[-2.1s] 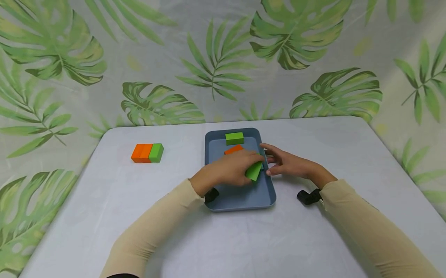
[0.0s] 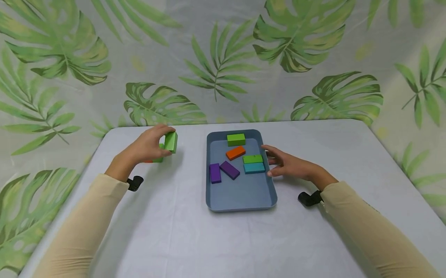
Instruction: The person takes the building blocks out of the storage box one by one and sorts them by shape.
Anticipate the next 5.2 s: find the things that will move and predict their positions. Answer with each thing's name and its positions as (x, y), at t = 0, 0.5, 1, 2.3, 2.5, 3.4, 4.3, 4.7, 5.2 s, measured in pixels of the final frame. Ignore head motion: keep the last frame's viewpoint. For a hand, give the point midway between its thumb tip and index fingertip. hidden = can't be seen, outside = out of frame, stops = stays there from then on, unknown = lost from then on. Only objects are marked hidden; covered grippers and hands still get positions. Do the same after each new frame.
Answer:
thick green block: (171, 142) (172, 147) (168, 148) (168, 151) stops
left hand: (176, 143) (177, 147) (174, 147) (173, 150) (172, 151) (173, 150) (214, 147) (230, 147) (243, 141)

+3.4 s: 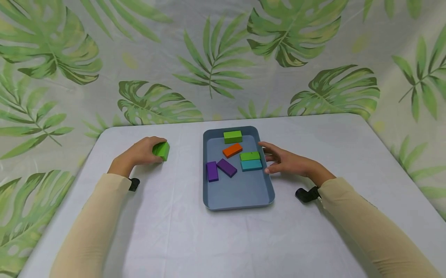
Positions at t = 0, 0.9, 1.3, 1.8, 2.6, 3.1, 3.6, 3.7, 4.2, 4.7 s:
left hand: (169, 150) (209, 146) (226, 145) (239, 139) (243, 141) (238, 145) (238, 142) (237, 141) (237, 141) (240, 137)

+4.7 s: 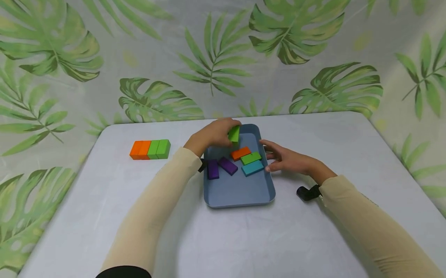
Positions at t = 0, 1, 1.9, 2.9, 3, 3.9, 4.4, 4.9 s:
thick green block: (234, 134) (208, 131) (183, 144) (173, 145) stops
left hand: (241, 136) (213, 131) (189, 142) (178, 144) stops

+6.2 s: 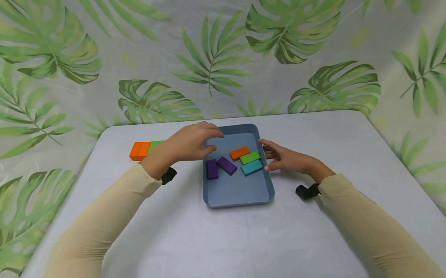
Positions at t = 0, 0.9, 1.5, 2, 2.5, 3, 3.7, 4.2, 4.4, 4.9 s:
flat orange block: (240, 153) (240, 153) (240, 153) (241, 153) (241, 153) (241, 154) (239, 150) (238, 145) (230, 145) (197, 151)
left hand: (222, 143) (247, 155) (242, 152) (245, 152) (244, 154) (246, 155) (244, 151) (245, 147) (237, 147) (205, 153)

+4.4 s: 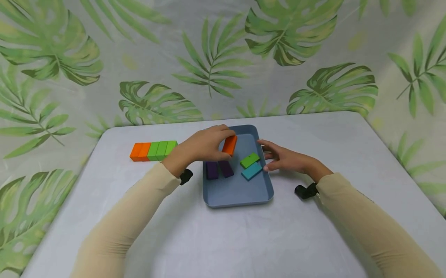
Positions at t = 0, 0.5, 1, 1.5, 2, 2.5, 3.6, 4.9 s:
flat orange block: (229, 145) (197, 152) (165, 154) (150, 164) (138, 172) (123, 186) stops
left hand: (236, 147) (205, 153) (175, 155) (157, 164) (147, 172) (133, 184) (135, 181) (225, 159)

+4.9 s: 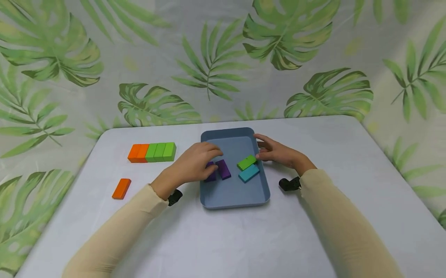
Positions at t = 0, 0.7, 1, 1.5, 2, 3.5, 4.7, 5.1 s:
flat purple block: (210, 174) (214, 172) (213, 173) (212, 173) (212, 173) (159, 160) (132, 185) (132, 187)
left hand: (222, 161) (218, 172) (216, 173) (215, 171) (216, 172) (167, 159) (140, 184) (140, 186)

